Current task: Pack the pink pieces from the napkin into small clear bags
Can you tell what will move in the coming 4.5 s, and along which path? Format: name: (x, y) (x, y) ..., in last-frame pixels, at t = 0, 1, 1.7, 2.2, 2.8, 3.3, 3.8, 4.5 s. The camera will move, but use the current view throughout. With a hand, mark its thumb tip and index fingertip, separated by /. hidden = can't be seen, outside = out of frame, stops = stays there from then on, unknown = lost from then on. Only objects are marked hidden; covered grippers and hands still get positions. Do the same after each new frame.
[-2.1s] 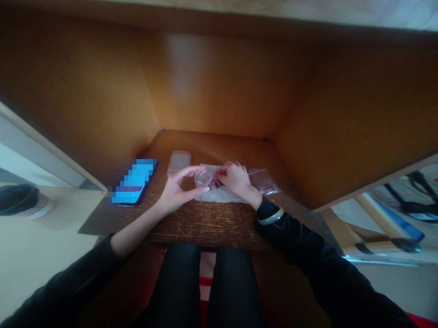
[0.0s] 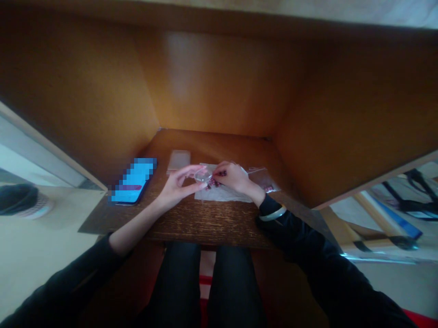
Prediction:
right hand: (214, 176)/(212, 179) (212, 160)/(211, 159) (212, 169)/(208, 167) (212, 155)/(211, 153) (211, 177)/(211, 177) (205, 193)/(202, 193) (207, 189)/(203, 190) (208, 172)/(203, 171)

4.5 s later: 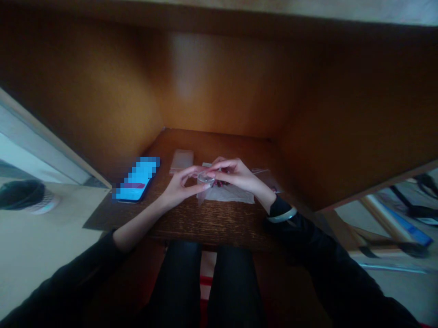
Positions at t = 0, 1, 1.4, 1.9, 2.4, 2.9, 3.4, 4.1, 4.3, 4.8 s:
left hand: (209, 187)/(210, 173) (209, 186)/(209, 171) (210, 186)/(208, 171) (210, 186)/(208, 172) (206, 176)/(200, 174) (202, 173)/(201, 176) (201, 171)/(200, 177) (203, 175)/(206, 177) (205, 175)/(206, 179) (204, 175)/(205, 181)
right hand: (211, 171)/(206, 171) (211, 191)/(209, 191) (215, 184)/(215, 182) (212, 171)/(207, 169) (204, 186)/(208, 181) (211, 171)/(209, 164) (212, 170)/(213, 174) (207, 174)/(207, 177) (206, 175)/(208, 179) (205, 176)/(208, 181)

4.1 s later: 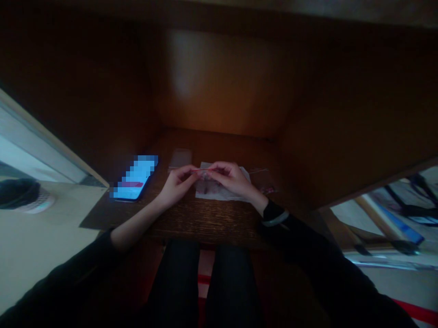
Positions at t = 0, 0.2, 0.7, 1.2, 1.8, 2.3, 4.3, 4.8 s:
small clear zip bag: (205, 181) (205, 183) (205, 184) (206, 183) (231, 179) (275, 181) (269, 181) (269, 181)
left hand: (202, 174)/(204, 176) (204, 174)/(205, 178) (203, 174)/(204, 180) (203, 174)/(205, 180) (225, 166)/(229, 172) (263, 174)/(266, 174) (181, 175)/(177, 178) (185, 175)/(183, 178)
right hand: (205, 173)/(206, 176) (205, 174)/(206, 179) (204, 175)/(207, 180) (204, 176)/(215, 184) (235, 163)/(236, 169) (270, 167)/(267, 165) (201, 193)/(199, 193) (201, 194)/(198, 194)

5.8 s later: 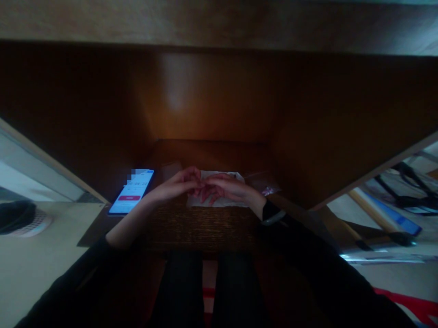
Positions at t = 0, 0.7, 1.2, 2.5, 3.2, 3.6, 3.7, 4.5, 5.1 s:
small clear zip bag: (198, 187) (202, 195) (201, 190) (205, 185) (200, 184) (197, 182) stops
left hand: (203, 184)/(202, 181) (209, 190)/(205, 201) (205, 183)/(202, 193) (210, 183)/(208, 191) (213, 191)/(205, 176) (209, 186)/(202, 175) (208, 185)/(201, 174) (209, 186)/(207, 180) (200, 176)/(206, 174)
right hand: (201, 183)/(197, 191) (202, 185)/(202, 188) (205, 180)/(203, 182) (206, 185)/(201, 176) (207, 183)/(201, 179) (214, 170)/(209, 172) (212, 175)/(209, 176) (215, 170)/(215, 170) (207, 193)/(206, 190)

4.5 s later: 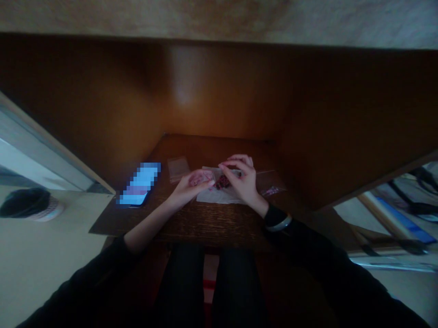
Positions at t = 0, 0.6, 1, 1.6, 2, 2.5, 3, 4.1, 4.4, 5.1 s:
left hand: (214, 183)/(213, 176) (206, 173)/(211, 170) (204, 167)/(211, 173) (207, 171)/(215, 176) (197, 164)/(209, 171) (193, 164)/(206, 169) (196, 163)/(207, 169) (199, 166)/(209, 172) (199, 166)/(210, 173) (203, 170)/(210, 174)
right hand: (221, 167)/(221, 167) (211, 189)/(211, 187) (212, 186)/(210, 185) (221, 172)/(213, 169) (215, 181)/(213, 177) (218, 175)/(213, 175) (215, 164)/(214, 163) (228, 172)/(225, 174) (228, 172)/(226, 174) (230, 163)/(224, 161)

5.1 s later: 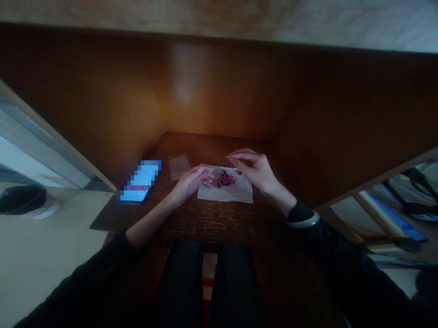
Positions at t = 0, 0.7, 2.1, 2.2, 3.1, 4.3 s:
left hand: (204, 168)/(211, 172) (206, 167)/(210, 171) (196, 162)/(208, 169) (195, 161)/(208, 168) (192, 153)/(207, 170) (201, 167)/(202, 173)
right hand: (231, 161)/(225, 159) (235, 180)/(232, 181) (201, 182)/(204, 182) (204, 181)/(205, 181) (207, 171)/(206, 167) (212, 167)/(213, 170)

